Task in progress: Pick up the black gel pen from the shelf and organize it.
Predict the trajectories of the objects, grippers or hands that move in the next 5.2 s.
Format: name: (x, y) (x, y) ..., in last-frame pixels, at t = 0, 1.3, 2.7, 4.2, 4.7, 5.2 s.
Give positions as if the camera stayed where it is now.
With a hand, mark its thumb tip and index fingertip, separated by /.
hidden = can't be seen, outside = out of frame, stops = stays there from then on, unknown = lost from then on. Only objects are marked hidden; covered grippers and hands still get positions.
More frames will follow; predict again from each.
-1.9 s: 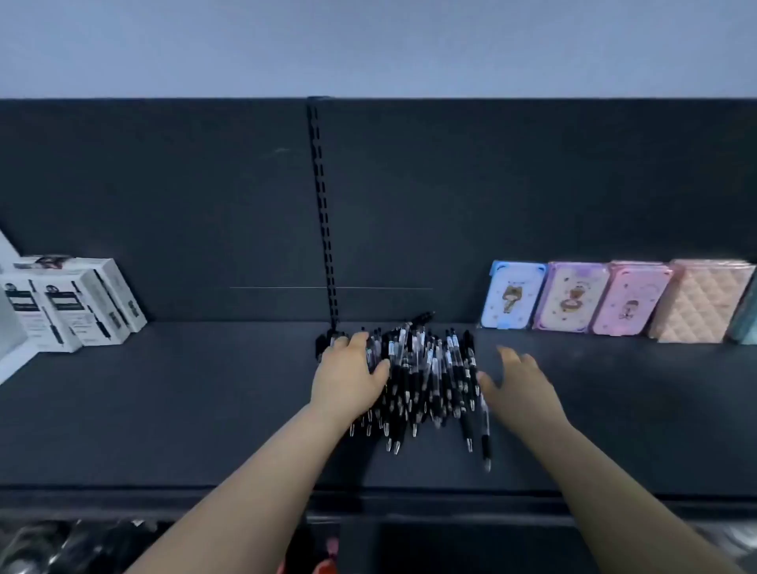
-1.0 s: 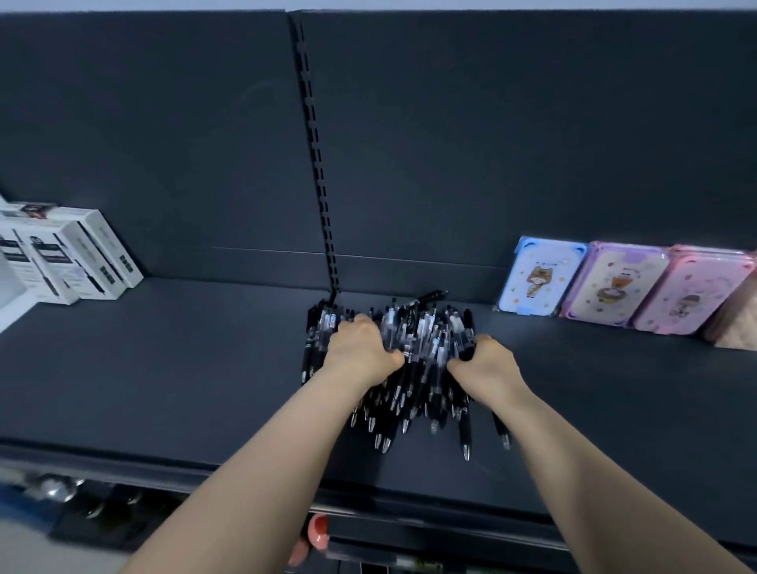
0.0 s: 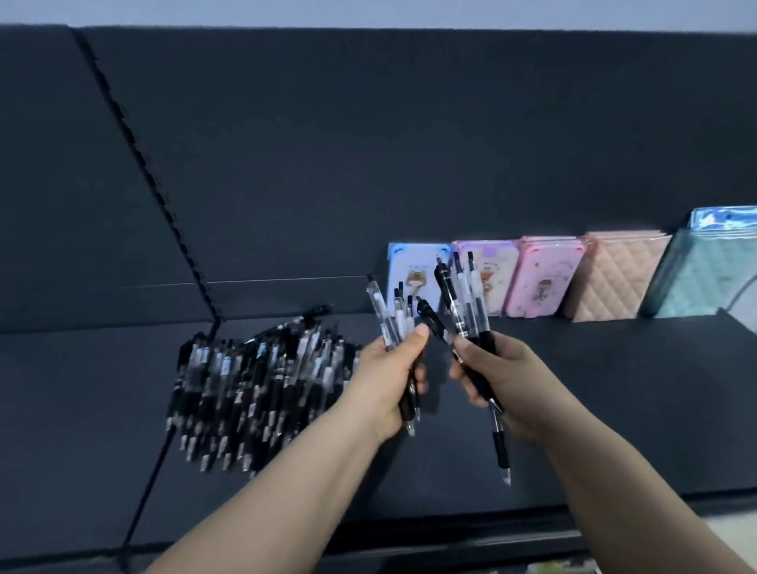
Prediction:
bunch of clear-barrel gel pens: (400, 349) (640, 388) (501, 373) (463, 371) (474, 381) (468, 387)
bunch of black and clear gel pens: (473, 337) (707, 384) (618, 391) (529, 375) (534, 389) (520, 391)
pair of thick black gel pens: (455, 337) (749, 397) (752, 374) stops
left hand: (426, 331)/(428, 343) (658, 373)/(655, 378) (512, 367)/(499, 366) (479, 353)/(485, 358) (473, 373)/(458, 369) (423, 354)/(399, 328)
right hand: (453, 338)/(455, 357) (709, 381)/(723, 403) (585, 357)/(562, 349) (513, 344)/(520, 351) (522, 380)/(526, 367) (487, 352)/(484, 313)

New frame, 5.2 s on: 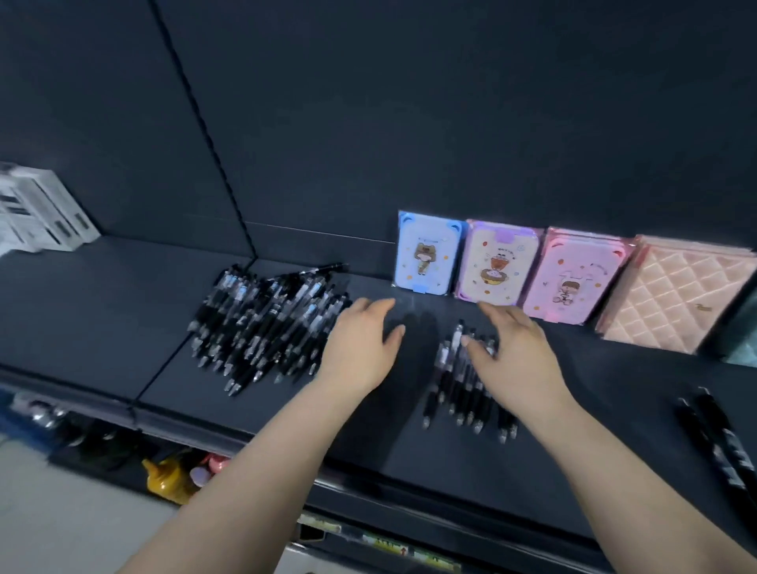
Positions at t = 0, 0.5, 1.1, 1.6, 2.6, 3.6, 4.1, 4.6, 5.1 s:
bunch of clear-barrel gel pens: hidden hidden (229, 290) (213, 278) (481, 305) (463, 349) (454, 339) (510, 353) (492, 369)
bunch of clear-barrel gel pens: hidden hidden (283, 324) (276, 300) (556, 350) (602, 443) (578, 394) (545, 343) (546, 392)
left hand: (400, 322)/(388, 294) (227, 305)/(215, 282) (236, 302)/(229, 276) (220, 281)/(226, 274) (507, 320)/(514, 315) (485, 361)/(481, 358) (473, 337)/(482, 342) (527, 367)/(536, 370) (496, 360)/(480, 363)
right hand: (464, 337)/(478, 299) (280, 311)/(321, 295) (281, 302)/(302, 303) (300, 286)/(291, 290) (533, 302)/(534, 317) (566, 358)/(559, 359) (583, 334)/(559, 318) (552, 308)/(557, 293) (540, 371)/(547, 371)

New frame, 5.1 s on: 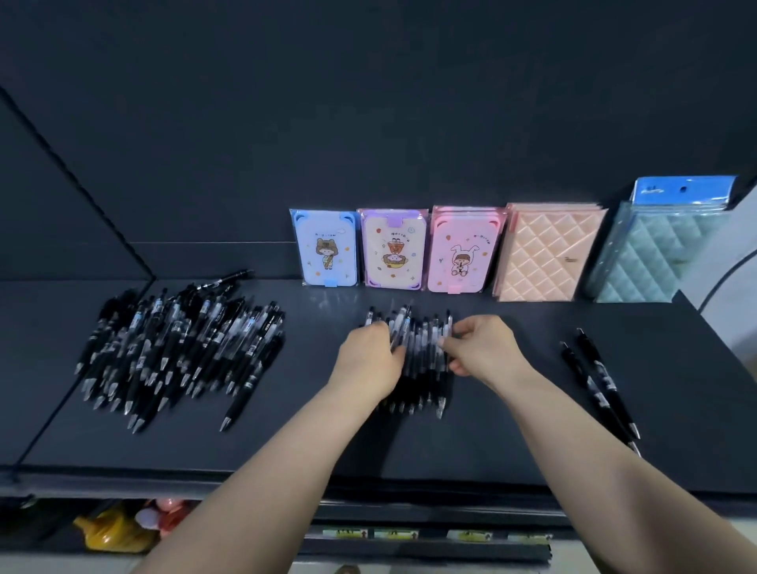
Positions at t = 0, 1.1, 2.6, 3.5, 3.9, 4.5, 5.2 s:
bunch of clear-barrel gel pens: (395, 349) (351, 354) (351, 354) hidden hidden hidden hidden
bunch of clear-barrel gel pens: (445, 361) (368, 362) (368, 362) hidden hidden hidden hidden
bunch of black and clear gel pens: hidden (124, 344) (101, 303) (455, 331) (481, 336) (520, 371) (473, 337)
bunch of black and clear gel pens: hidden (250, 346) (207, 299) (546, 314) (570, 308) (636, 339) (564, 333)
left hand: (399, 340)/(385, 346) (136, 331)/(109, 301) (118, 277)/(131, 271) (483, 294)/(485, 310) (515, 308)/(513, 319) (552, 348)/(553, 361) (511, 315)/(498, 320)
right hand: (442, 342)/(451, 340) (223, 338)/(273, 317) (191, 296)/(186, 293) (515, 296)/(495, 293) (540, 296)/(533, 292) (612, 348)/(618, 346) (534, 335)/(536, 332)

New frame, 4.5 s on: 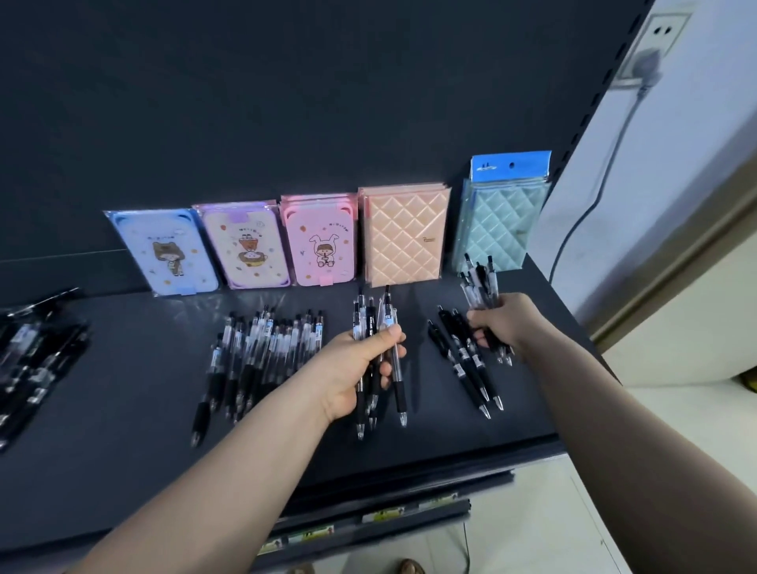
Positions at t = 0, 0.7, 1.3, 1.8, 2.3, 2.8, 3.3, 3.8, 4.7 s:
bunch of black and clear gel pens: (376, 359) (327, 332) (246, 344) (251, 332) (253, 350) (250, 348) (262, 338) (391, 337) (231, 357)
bunch of black and clear gel pens: (487, 308) (409, 315) (350, 336) (357, 334) (354, 325) (359, 337) (375, 327) (505, 336) (318, 337)
thick black gel pen: hidden hidden hidden hidden (261, 332) (263, 333) (275, 330) (406, 335) (250, 349)
left hand: (403, 331)/(406, 343) (358, 304)/(355, 310) (265, 316)/(275, 322) (269, 324)/(269, 331) (270, 323)/(287, 314) (271, 312)/(269, 318) (275, 305)/(285, 313) (409, 311)/(416, 316) (252, 328)/(247, 331)
right hand: (469, 319)/(473, 316) (383, 321)/(383, 318) (323, 342)/(324, 341) (327, 336)/(332, 340) (326, 317)/(319, 319) (325, 327)/(330, 335) (352, 313)/(348, 315) (491, 331)/(496, 349) (300, 323)/(311, 331)

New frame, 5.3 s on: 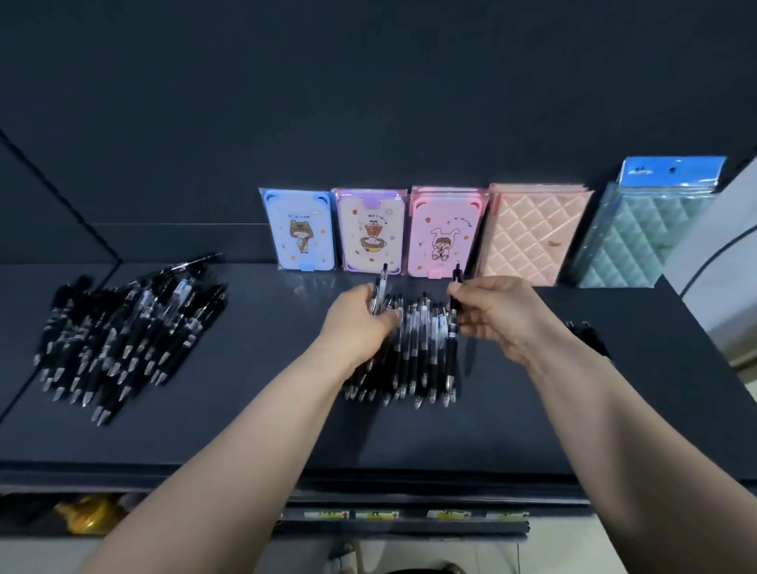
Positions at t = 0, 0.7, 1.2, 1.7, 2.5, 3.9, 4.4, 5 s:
bunch of black and clear gel pens: (378, 308) (394, 334) hidden hidden hidden hidden hidden hidden
thick black gel pen: (455, 302) (624, 368) hidden hidden hidden hidden hidden hidden
bunch of thick black gel pens: hidden hidden hidden hidden (49, 322) (340, 310) (534, 343) (526, 358)
large bunch of black gel pens: hidden hidden hidden hidden (180, 314) (415, 289) (596, 319) (641, 338)
left hand: (397, 307)/(391, 297) (573, 373)/(555, 315) (431, 313)/(414, 271) (127, 307)/(110, 271) (82, 334)/(67, 287) (355, 331)/(362, 337) (544, 350)/(551, 362) (523, 347)/(499, 350)
right hand: (446, 288)/(448, 291) (614, 338)/(635, 359) (484, 305)/(494, 267) (201, 309)/(230, 269) (165, 314)/(192, 305) (377, 284)/(387, 284) (550, 316)/(555, 309) (607, 336)/(612, 336)

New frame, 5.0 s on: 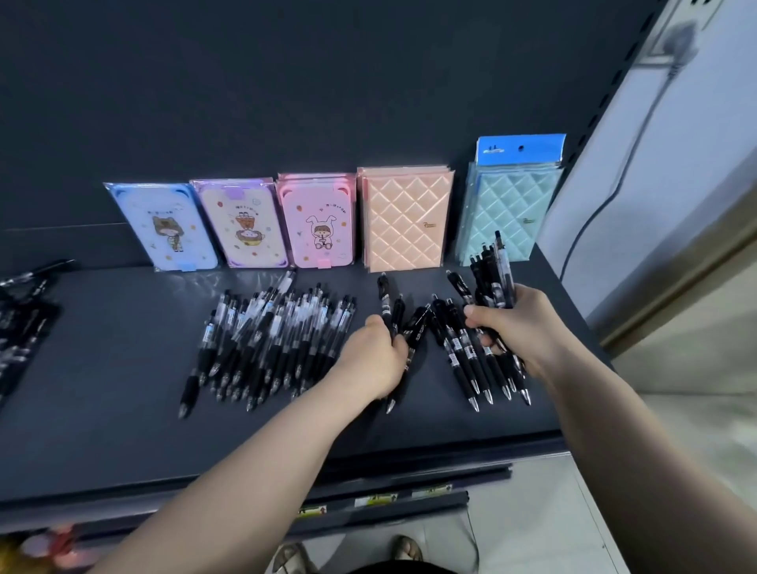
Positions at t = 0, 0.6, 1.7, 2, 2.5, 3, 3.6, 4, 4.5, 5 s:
bunch of thick black gel pens: (399, 337) (404, 350) (416, 378) stops
large bunch of black gel pens: (497, 308) (500, 316) (487, 324) (509, 316) (502, 304) (490, 313) (523, 303) (513, 311) (497, 307) (423, 298)
thick black gel pen: hidden hidden (440, 294) (432, 334) hidden hidden hidden hidden hidden hidden
few thick black gel pens: hidden hidden hidden hidden (472, 313) (465, 310) (465, 332) (456, 360) (456, 360) hidden
clear-barrel black gel pen: hidden hidden hidden hidden hidden hidden hidden hidden (436, 326) (396, 294)
left hand: (397, 328)/(380, 333) (413, 349)/(379, 343) (452, 290)/(444, 307) (444, 311)/(429, 315) (467, 284)/(461, 296) (453, 280)/(452, 281) (448, 278)/(444, 279) (445, 285)/(426, 268) (438, 292)/(435, 284) (385, 275)/(389, 274)
right hand: (469, 309)/(474, 308) (471, 319)/(478, 315) (452, 324)/(455, 318) (476, 311)/(475, 308) (467, 307)/(465, 304) (460, 318)/(458, 317) (496, 299)/(482, 301) (491, 313)/(493, 320) (480, 309)/(487, 321) (405, 298)/(401, 312)

